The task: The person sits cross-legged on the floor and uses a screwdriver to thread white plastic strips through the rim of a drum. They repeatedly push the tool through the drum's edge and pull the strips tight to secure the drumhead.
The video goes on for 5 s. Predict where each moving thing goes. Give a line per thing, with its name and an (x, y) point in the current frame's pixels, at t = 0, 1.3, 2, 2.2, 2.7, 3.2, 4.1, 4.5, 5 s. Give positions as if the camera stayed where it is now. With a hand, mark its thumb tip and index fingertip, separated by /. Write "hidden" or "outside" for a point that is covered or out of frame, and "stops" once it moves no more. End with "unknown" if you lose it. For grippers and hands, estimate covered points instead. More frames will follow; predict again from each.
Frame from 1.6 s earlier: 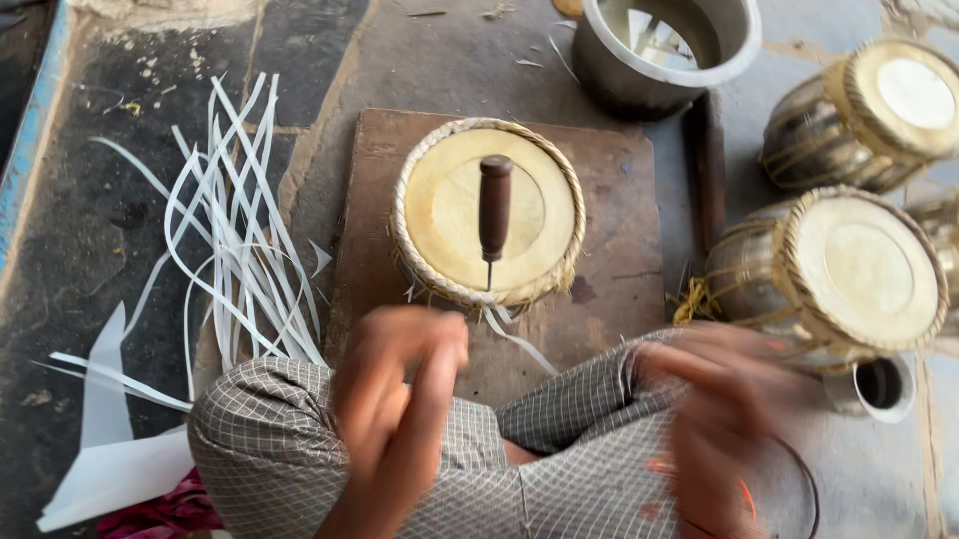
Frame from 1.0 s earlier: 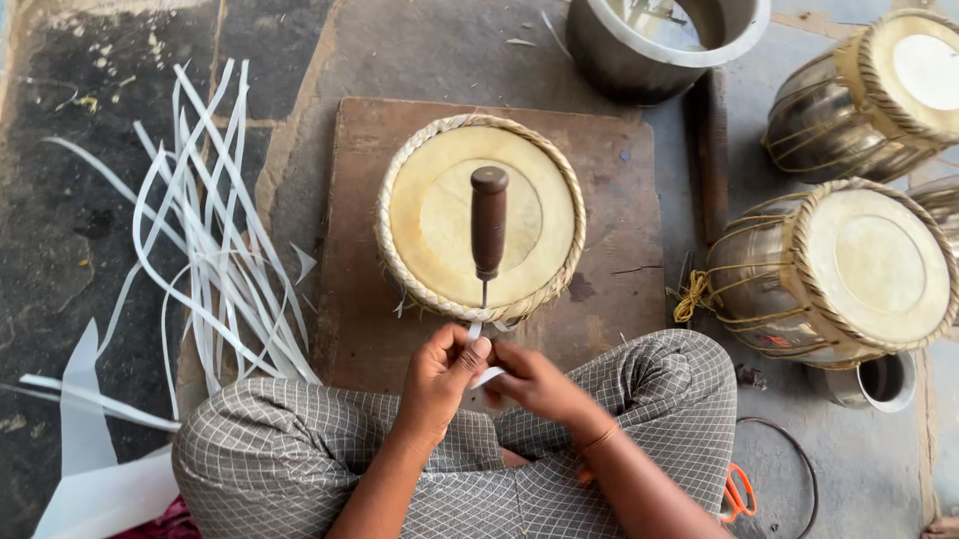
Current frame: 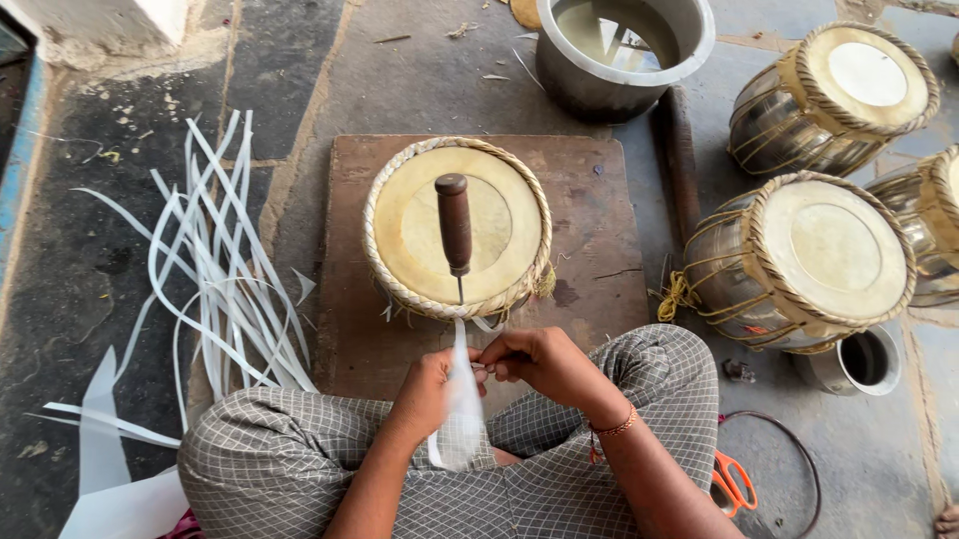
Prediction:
wooden-handled screwdriver (awl): (456, 235) (456, 235) (456, 235) (446, 247) (456, 249) (509, 127) hidden hidden hidden
drum with cream head and braided rim: (457, 229) (457, 229) (457, 229) (457, 229) (457, 229) (453, 240) (462, 248) stops
white plastic strip: (457, 427) (433, 406) (458, 446) (470, 443) (458, 369) (465, 299) (479, 335) (518, 207) (504, 248)
left hand: (479, 375)/(487, 362) (445, 338)/(446, 339) (448, 340)/(449, 336) (454, 339)/(451, 339) (442, 335)/(448, 308) (456, 332)/(482, 324) (466, 342)/(464, 320) (474, 349)/(467, 328) (473, 346)/(462, 329)
right hand: (494, 371)/(487, 360) (418, 470)/(413, 462) (479, 318)/(501, 283) (414, 217)/(427, 165) (448, 201)/(437, 171) (517, 51)/(516, 8) (474, 327)/(477, 312) (496, 230)/(495, 232) (497, 286)/(494, 285)

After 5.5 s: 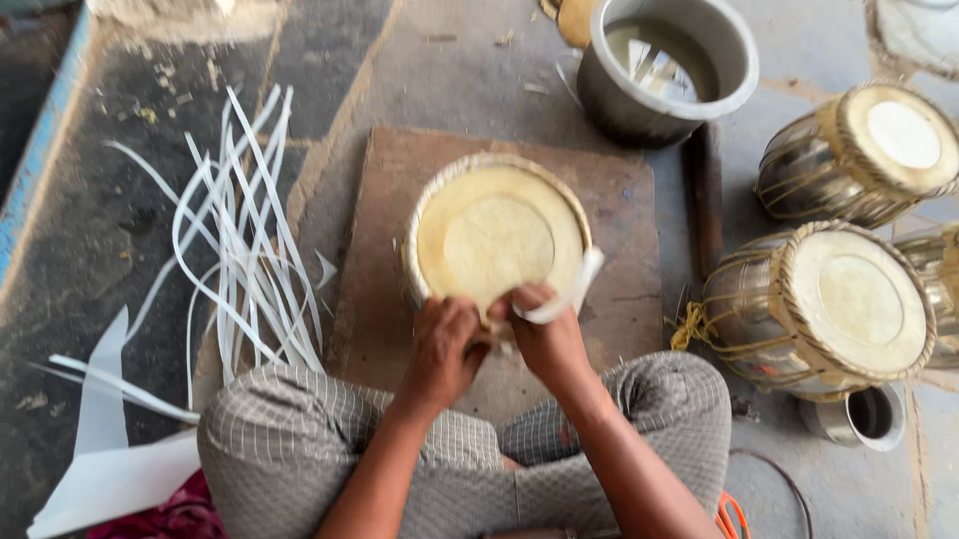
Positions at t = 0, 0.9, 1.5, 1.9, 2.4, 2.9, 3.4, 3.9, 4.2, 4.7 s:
wooden-handled screwdriver (awl): hidden (602, 413) (552, 255) (502, 262) (509, 269) stops
white plastic strip: (562, 304) (533, 228) stops
white plastic strip: hidden hidden hidden hidden hidden (470, 397) (509, 398) (510, 383) (507, 384) (474, 435)
left hand: (489, 345)/(483, 327) (501, 353)/(488, 333) (494, 303)/(490, 291) (475, 295)/(475, 277) (463, 317)/(462, 300) (476, 355)/(460, 377) (473, 349)/(464, 366) (483, 353)/(466, 371) (473, 344)/(464, 364) (484, 393)/(494, 381)
right hand: (507, 308)/(505, 310) (617, 452)/(574, 377) (573, 231)/(585, 208) (475, 230)/(493, 236) (559, 272)/(554, 273) (452, 459)/(456, 450) (538, 389)/(529, 412) (582, 370)/(558, 365) (580, 378)/(581, 368) (516, 393)/(513, 380)

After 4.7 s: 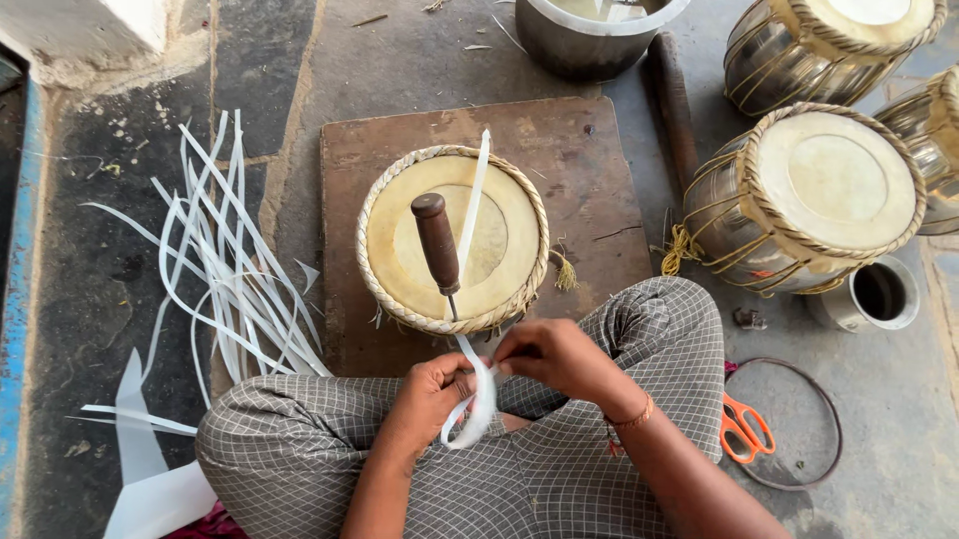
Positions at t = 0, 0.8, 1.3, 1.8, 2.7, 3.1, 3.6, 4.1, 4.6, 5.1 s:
wooden-handled screwdriver (awl): (439, 253) (439, 253) (439, 253) (439, 253) (439, 253) (439, 253) (448, 250) (441, 235) (557, 111) outside
drum with cream head and braided rim: (453, 240) (453, 240) (453, 240) (453, 240) (453, 240) (453, 240) (457, 234) (431, 229) (445, 238) (445, 251)
white plastic strip: (478, 419) (484, 433) (443, 455) (430, 443) (425, 453) (441, 441) (451, 408) (465, 367) (463, 364) (461, 305)
left hand: (480, 377)/(490, 364) (479, 376)/(483, 376) (468, 356)/(473, 355) (449, 347)/(450, 344) (452, 343)/(446, 343) (448, 341)/(446, 338) (460, 339)/(433, 328) (459, 328)/(476, 307) (459, 337)/(477, 328) (454, 345)/(457, 311)
right hand: (504, 370)/(499, 358) (503, 340)/(502, 334) (473, 393)/(471, 393) (429, 425)/(430, 406) (429, 438)/(430, 420) (463, 348)/(450, 314) (427, 210)/(416, 177) (429, 196)/(417, 158) (495, 130)/(534, 82) outside

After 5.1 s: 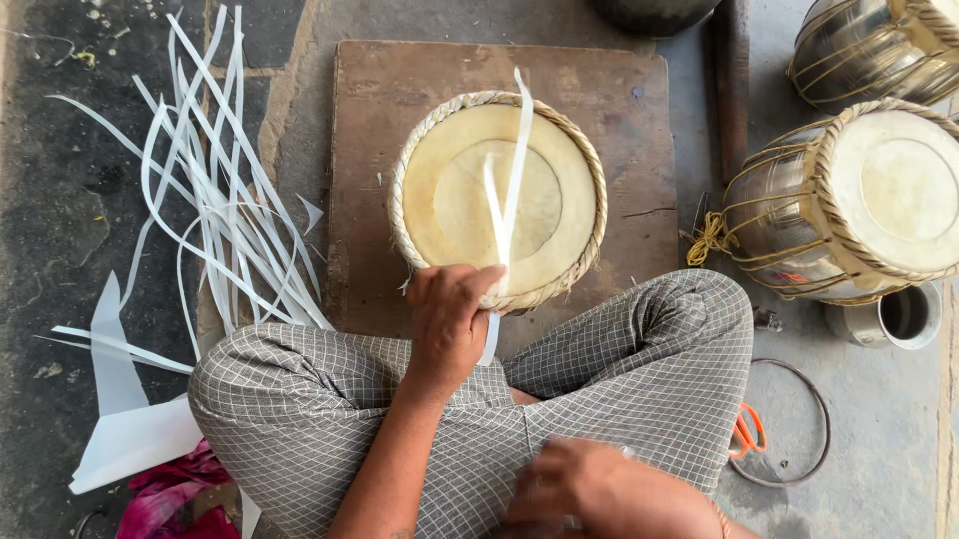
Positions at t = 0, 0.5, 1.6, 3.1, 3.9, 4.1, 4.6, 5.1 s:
wooden-handled screwdriver (awl): (539, 527) (546, 503) (546, 503) (546, 503) (546, 503) (546, 503) hidden hidden
white plastic strip: (501, 262) (499, 271) (487, 186) (493, 159) (507, 159) (473, 171) (504, 137) (504, 137)
right hand: outside/(509, 523) (487, 311)/(511, 296) (582, 410)/(554, 400) (501, 277)/(525, 266) (511, 253)/(515, 250) (515, 235)/(532, 241) (633, 152)/(652, 176) (605, 391)/(580, 376)

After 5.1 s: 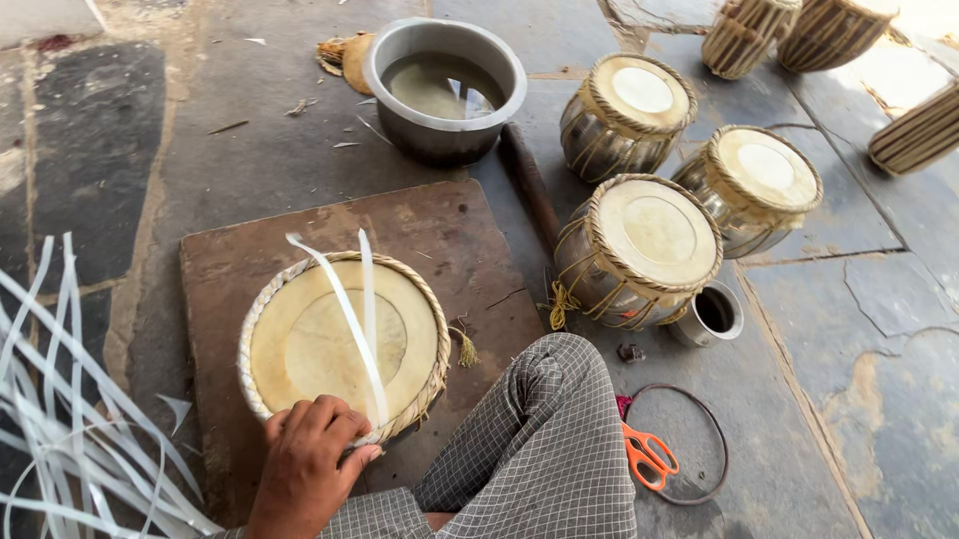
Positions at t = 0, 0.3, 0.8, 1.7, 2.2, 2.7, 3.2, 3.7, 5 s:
wooden-handled screwdriver (awl): hidden hidden (429, 341) (340, 403) (471, 421) (498, 401) (472, 379) (458, 478) (428, 499)
drum with cream head and braided rim: (345, 349) (335, 343) (307, 348) (301, 337) (309, 347) (300, 347) (299, 346) (295, 355) (323, 354)
white plastic strip: (349, 314) (349, 314) (349, 314) (349, 314) (349, 314) (349, 314) (349, 314) (349, 314) (317, 335)
left hand: (372, 460)/(365, 427) (386, 442)/(370, 420) (388, 452)/(374, 418) (387, 443)/(373, 411) (399, 454)/(377, 434) (392, 450)/(372, 435) (388, 450)/(369, 436) (385, 445)/(363, 435) (320, 281)/(310, 282)
right hand: (492, 494)/(465, 491) outside (406, 308)/(421, 266) (281, 410)/(254, 385) (488, 437)/(463, 410) (509, 407)/(486, 383) (516, 387)/(466, 370) (487, 486)/(466, 445) (509, 469)/(517, 474)

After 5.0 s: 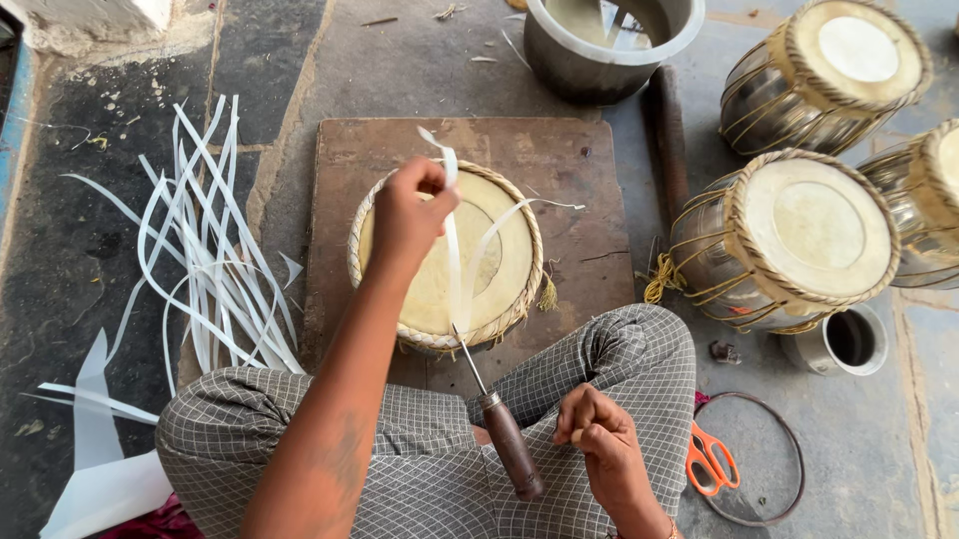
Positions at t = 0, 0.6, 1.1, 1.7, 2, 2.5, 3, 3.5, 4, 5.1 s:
wooden-handled screwdriver (awl): (502, 424) (502, 424) (499, 432) (485, 412) (484, 413) (493, 410) (540, 509) stops
drum with cream head and braided rim: (445, 256) (445, 256) (445, 256) (432, 263) (433, 261) (430, 262) (438, 264) (446, 259) (436, 250) (421, 244)
white plastic strip: (453, 232) (487, 359) (443, 355) (381, 264) (377, 258) (426, 246) (451, 282) (577, 422) (522, 408) (519, 422)
left hand: (455, 193)/(445, 191) (445, 301)/(442, 295) (503, 417)/(498, 397) (431, 325)/(416, 324) (432, 325)/(416, 322) (455, 345)/(443, 341) (456, 348)/(443, 339) (459, 352)/(445, 339) (454, 357)/(444, 326) (299, 342)/(276, 334)
right hand: (580, 427)/(585, 435) (555, 435)/(533, 437) (511, 420)/(509, 401) (472, 443)/(481, 386) (471, 445)/(481, 390) (497, 439)/(493, 414) (503, 429)/(511, 412) (614, 411)/(602, 434) (477, 372)/(488, 396) (543, 413)/(540, 408)

